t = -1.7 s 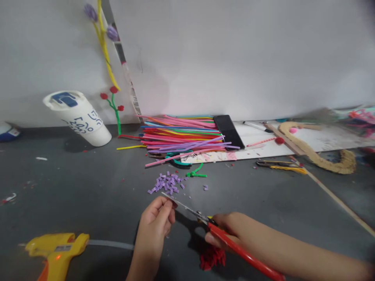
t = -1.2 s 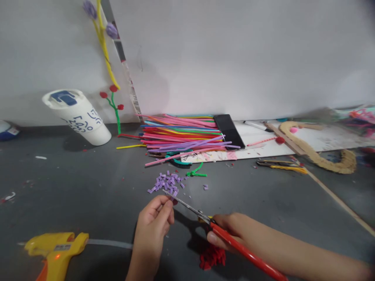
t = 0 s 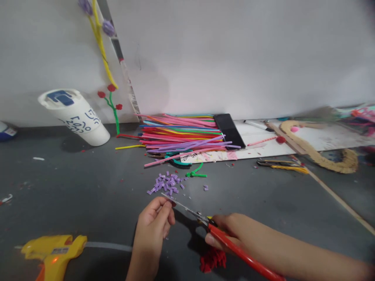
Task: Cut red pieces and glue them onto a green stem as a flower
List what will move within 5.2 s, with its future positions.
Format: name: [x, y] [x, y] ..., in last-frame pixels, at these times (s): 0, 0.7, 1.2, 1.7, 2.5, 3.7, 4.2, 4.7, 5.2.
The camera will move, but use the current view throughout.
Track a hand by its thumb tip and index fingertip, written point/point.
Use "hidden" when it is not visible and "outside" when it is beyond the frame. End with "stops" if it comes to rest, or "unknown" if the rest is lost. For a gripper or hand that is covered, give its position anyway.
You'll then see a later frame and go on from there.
red and yellow scissors: [214, 229] [213, 229] [213, 229] [214, 228] [214, 230] [215, 223] [218, 226] [218, 227] [243, 244]
small purple pipe cleaner piece: [173, 203] [174, 203] [174, 203] [170, 201] [173, 203] [172, 200] [175, 200] [189, 220] [227, 261]
left hand: [174, 199]/[172, 209] [175, 201]/[173, 210] [174, 200]/[174, 212] [173, 196]/[172, 213] [174, 200]/[173, 210] [174, 197]/[176, 205] [177, 201]/[173, 202] [194, 218]/[187, 221] [238, 274]/[224, 258]
right hand: [205, 236]/[218, 250] [204, 237]/[218, 252] [204, 237]/[217, 258] [205, 236]/[220, 248] [206, 238]/[221, 249] [204, 230]/[222, 245] [208, 233]/[223, 246] [209, 237]/[221, 249] [227, 267]/outside

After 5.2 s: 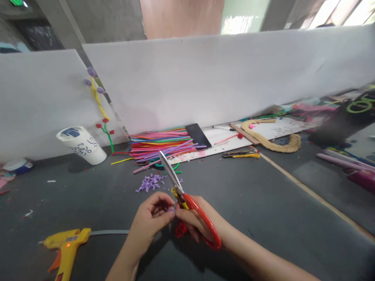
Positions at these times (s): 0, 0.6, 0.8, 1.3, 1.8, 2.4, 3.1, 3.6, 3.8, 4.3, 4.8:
red and yellow scissors: [185, 198] [193, 200] [200, 205] [224, 240] [226, 249] [226, 248] [223, 248] [230, 242] [232, 237] [232, 218] [198, 201]
small purple pipe cleaner piece: [174, 208] [170, 204] [160, 197] [181, 208] [178, 212] [181, 204] [179, 204] [188, 198] [193, 191] [182, 194] hidden
left hand: [178, 211]/[172, 206] [175, 203]/[170, 199] [165, 198]/[158, 196] [182, 209]/[170, 205] [176, 210]/[165, 199] [183, 206]/[182, 212] [181, 205]/[179, 211] [191, 198]/[189, 204] [197, 193]/[195, 199] [182, 194]/[182, 201] [154, 199]/[153, 196]
right hand: [176, 213]/[181, 220] [181, 214]/[196, 213] [191, 222]/[206, 222] [216, 264]/[237, 265] [217, 262]/[241, 271] [217, 262]/[239, 269] [214, 263]/[236, 272] [216, 254]/[240, 267] [217, 246]/[240, 258] [217, 214]/[230, 243] [198, 204]/[204, 205]

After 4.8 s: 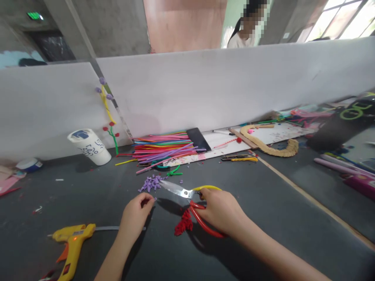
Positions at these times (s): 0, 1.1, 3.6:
red and yellow scissors: [196, 199] [215, 185] [218, 186]
green pipe cleaner stem: [176, 169] [176, 169] [87, 256]
left hand: [156, 198]/[155, 195] [158, 214]/[163, 219] [83, 254]/[84, 247]
right hand: [197, 203]/[202, 204] [217, 189]/[219, 184] unknown

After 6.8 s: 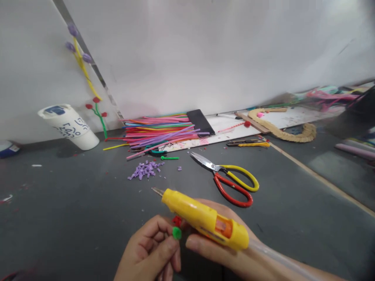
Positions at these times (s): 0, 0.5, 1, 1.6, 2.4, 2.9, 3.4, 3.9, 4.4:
yellow hot glue gun: [205, 219] [211, 225] [217, 232] [217, 231] [209, 216] [212, 211] [187, 243] [139, 258] [144, 275]
green pipe cleaner stem: [165, 224] [148, 212] [150, 215] [150, 215] [148, 216] [142, 212] [110, 191] [104, 187] [143, 208]

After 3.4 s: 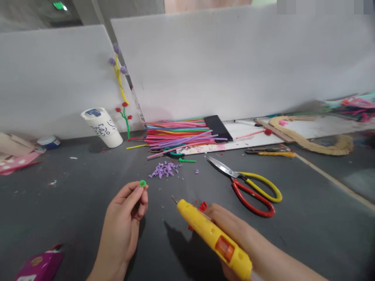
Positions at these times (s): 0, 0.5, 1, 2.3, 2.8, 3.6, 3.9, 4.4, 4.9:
yellow hot glue gun: [214, 237] [163, 248] [172, 265] stops
green pipe cleaner stem: [143, 184] [138, 180] [171, 202] [189, 217] [192, 222] [193, 224] [194, 224] [182, 212] [184, 216]
small red pipe cleaner piece: hidden hidden hidden [195, 219] [200, 223] [197, 222] [197, 222] [182, 209] [183, 213]
left hand: [146, 186]/[146, 189] [142, 183]/[141, 187] [172, 204]/[169, 206] [188, 214]/[188, 219] [192, 223]/[191, 228] [193, 227]/[192, 231] [195, 227]/[191, 231] [182, 211]/[180, 220] [183, 216]/[183, 224]
right hand: [214, 245]/[205, 240] [180, 274]/[169, 245] [192, 216]/[189, 216] [197, 219]/[198, 222] [200, 224]/[204, 229] [200, 226]/[204, 231] [199, 224]/[203, 230] [193, 226]/[195, 233] [205, 218]/[191, 218]

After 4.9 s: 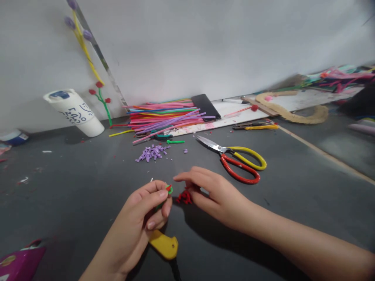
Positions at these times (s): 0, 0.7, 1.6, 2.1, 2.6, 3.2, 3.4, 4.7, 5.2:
green pipe cleaner stem: [170, 190] [179, 194] stops
small red pipe cleaner piece: [168, 188] [178, 191] [181, 194] [180, 193] [181, 196] stops
left hand: [169, 191]/[168, 198] [178, 192]/[179, 203] [183, 195]/[181, 205] [180, 193]/[178, 203] [183, 196]/[181, 202] [183, 196]/[179, 205] [181, 194]/[179, 203] [185, 197]/[181, 205] [183, 198]/[180, 206]
right hand: [192, 191]/[179, 192] [186, 194]/[188, 199] [188, 194]/[189, 200] [188, 193]/[187, 196] [187, 198]/[187, 206] [186, 199]/[186, 208] [186, 198]/[186, 205] [190, 196]/[190, 203] [193, 198]/[186, 194]

